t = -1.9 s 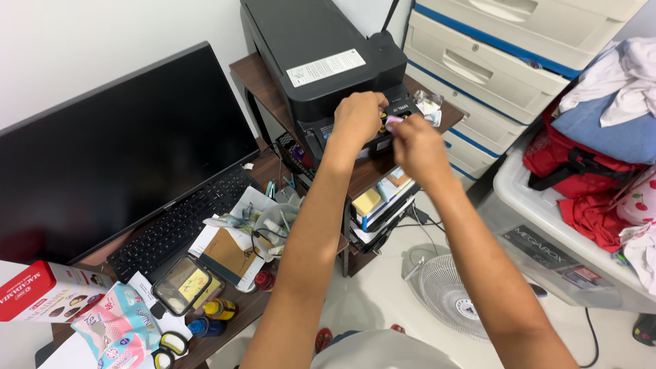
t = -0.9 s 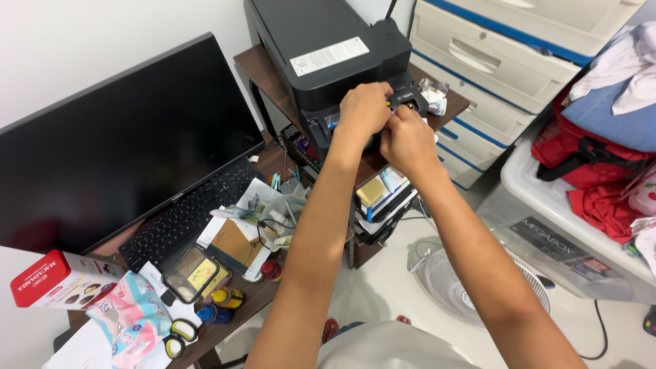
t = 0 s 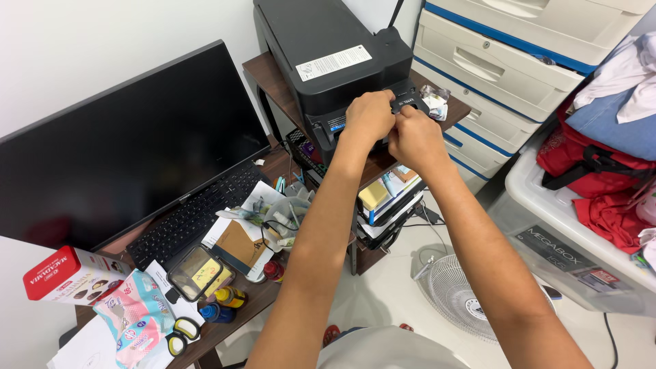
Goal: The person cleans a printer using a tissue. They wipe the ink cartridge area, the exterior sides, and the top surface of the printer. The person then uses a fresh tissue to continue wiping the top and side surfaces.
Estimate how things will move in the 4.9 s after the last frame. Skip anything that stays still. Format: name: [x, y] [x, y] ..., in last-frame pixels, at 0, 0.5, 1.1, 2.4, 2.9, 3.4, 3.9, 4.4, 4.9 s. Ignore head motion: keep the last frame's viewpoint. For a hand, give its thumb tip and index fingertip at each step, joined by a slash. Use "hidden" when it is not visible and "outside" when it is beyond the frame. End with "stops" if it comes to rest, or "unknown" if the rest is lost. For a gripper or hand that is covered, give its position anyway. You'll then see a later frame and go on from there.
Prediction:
small ink-stained tissue: [393, 117] [394, 114] [407, 122] [354, 138] [362, 132] [356, 134] [377, 140] [383, 160] [371, 161]
left hand: [387, 117]/[391, 99] [388, 117]/[390, 101] [382, 105]/[381, 97] [331, 139]/[331, 125] [336, 135]/[335, 126] [334, 136]/[335, 124] [335, 137]/[335, 124] [333, 139]/[334, 125] [329, 140]/[332, 119]
right hand: [393, 132]/[395, 131] [396, 134]/[392, 128] [414, 131]/[408, 121] [358, 150]/[350, 142] [365, 146]/[360, 135] [358, 150]/[350, 136] [383, 149]/[377, 136] [383, 150]/[379, 140] [375, 152]/[376, 143]

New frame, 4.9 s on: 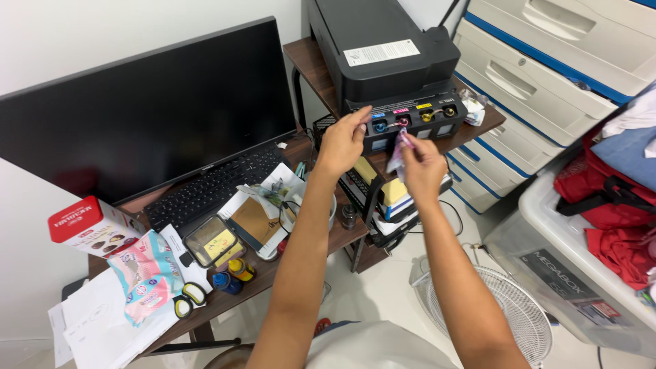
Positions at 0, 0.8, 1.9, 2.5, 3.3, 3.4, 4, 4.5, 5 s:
small ink-stained tissue: [399, 154] [394, 164] [376, 146] [387, 129] [376, 150] [379, 149] [353, 110] [353, 113] [425, 93]
left hand: [362, 126]/[368, 105] [386, 166]/[389, 166] [326, 151]/[364, 144] [318, 139]/[333, 115] [367, 154]/[371, 152] [367, 155]/[372, 152] [347, 137]/[334, 115] [340, 141]/[338, 132] [348, 132]/[347, 117]
right hand: [404, 145]/[406, 136] [411, 158]/[406, 145] [382, 155]/[384, 143] [390, 143]/[392, 132] [385, 150]/[382, 141] [387, 150]/[384, 142] [372, 115]/[358, 106] [375, 121]/[359, 107] [446, 101]/[438, 91]

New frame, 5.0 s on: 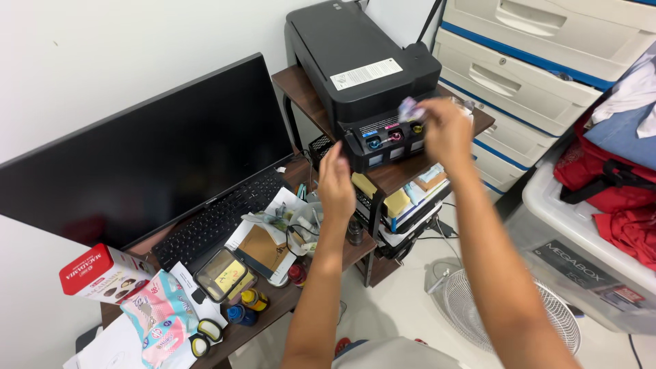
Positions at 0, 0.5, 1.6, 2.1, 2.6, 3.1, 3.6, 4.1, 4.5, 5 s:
small ink-stained tissue: [409, 110] [358, 127] hidden hidden hidden hidden hidden hidden hidden hidden
crumpled wad of white tissues: [465, 108] [465, 108] [487, 97] [444, 157] [463, 94] [445, 102] [413, 81] [432, 88] [433, 95] [456, 97]
left hand: [339, 158]/[337, 142] [379, 150]/[361, 130] [463, 171]/[448, 158] [416, 186]/[406, 176] [443, 129]/[432, 119] [489, 110]/[465, 92] [478, 107]/[440, 107] [487, 112]/[453, 101] [444, 88]/[422, 74] [421, 82]/[408, 65]
right hand: [431, 115]/[421, 107] [374, 142]/[366, 133] [480, 104]/[488, 94] [451, 156]/[448, 146] [461, 101]/[469, 95] [442, 116]/[437, 107] [405, 93]/[397, 87] [421, 104]/[412, 98] [416, 115]/[413, 113] [426, 108]/[421, 94]

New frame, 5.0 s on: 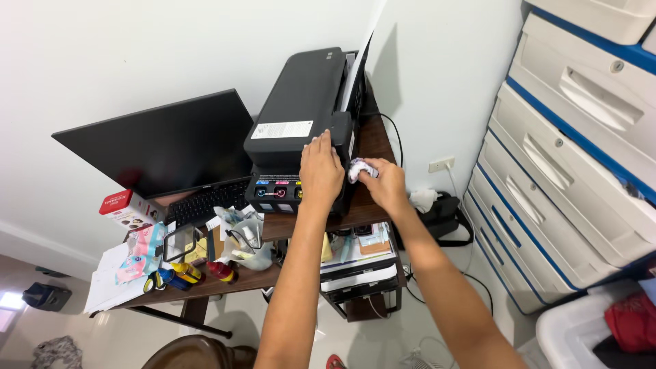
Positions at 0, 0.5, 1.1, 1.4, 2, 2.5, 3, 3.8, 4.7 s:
crumpled wad of white tissues: [361, 169] [358, 152] [359, 132] [364, 148] [362, 189] [324, 221] [264, 222] [287, 227] [364, 183]
left hand: [332, 144]/[325, 125] [335, 149]/[327, 129] [336, 152]/[329, 125] [343, 146]/[333, 124] [326, 156]/[318, 138] [257, 183]/[260, 194] [255, 181]/[264, 188] [254, 177]/[264, 179] [311, 214]/[301, 194]
right hand: [361, 168]/[364, 153] [359, 160]/[361, 146] [359, 141]/[360, 128] [369, 157]/[367, 146] [363, 202]/[361, 191] [327, 229]/[332, 216] [269, 229]/[269, 217] [290, 236]/[288, 222] [369, 190]/[366, 177]

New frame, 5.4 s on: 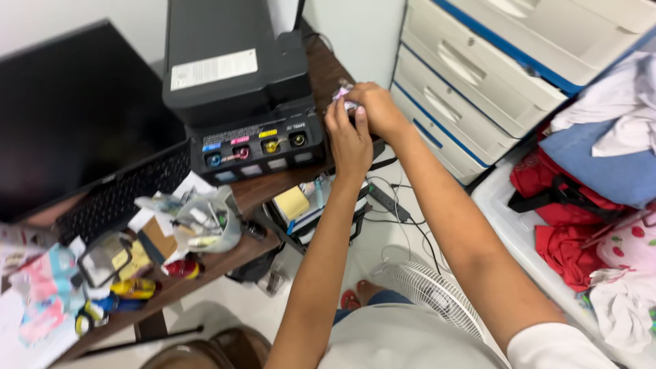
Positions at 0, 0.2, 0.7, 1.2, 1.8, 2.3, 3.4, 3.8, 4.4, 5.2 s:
crumpled wad of white tissues: [345, 98] [344, 99] [342, 97] [337, 91] [314, 54] outside [300, 4] outside outside [292, 19]
left hand: [361, 110]/[343, 97] [364, 114]/[342, 100] [377, 119]/[340, 100] [374, 113]/[337, 99] [398, 83]/[355, 76] [370, 10]/[349, 1] [358, 16]/[348, 5] [353, 12]/outside [311, 35]/[281, 38] [357, 27]/outside
right hand: [353, 105]/[346, 96] [351, 114]/[346, 103] [348, 114]/[345, 102] [344, 110]/[341, 99] [321, 55]/[312, 48] outside [309, 1]/[297, 0] outside outside [307, 16]/[292, 17]

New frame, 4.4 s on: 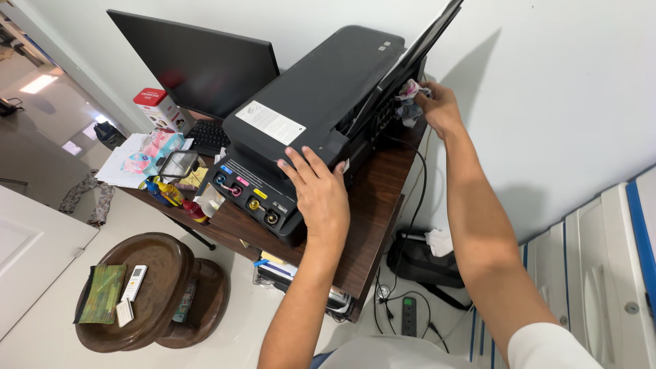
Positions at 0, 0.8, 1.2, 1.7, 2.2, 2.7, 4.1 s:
crumpled wad of white tissues: [411, 100] [410, 125] [437, 137] [425, 131] [418, 147] [417, 128] [387, 149]
black printer power cable: [423, 162] [423, 162] [423, 162] [423, 162] [426, 171] [417, 157] [372, 155]
left hand: [341, 162]/[302, 149] [389, 187]/[381, 155] [398, 206]/[400, 197] [452, 201]/[427, 183] [453, 199]/[429, 176] [434, 175]/[420, 161] [376, 163]/[371, 148]
right hand: [412, 90]/[413, 85] [425, 133]/[411, 123] [453, 133]/[451, 121] [434, 138]/[434, 125] [429, 145]/[415, 135] [431, 125]/[424, 114] [407, 152]/[390, 147]

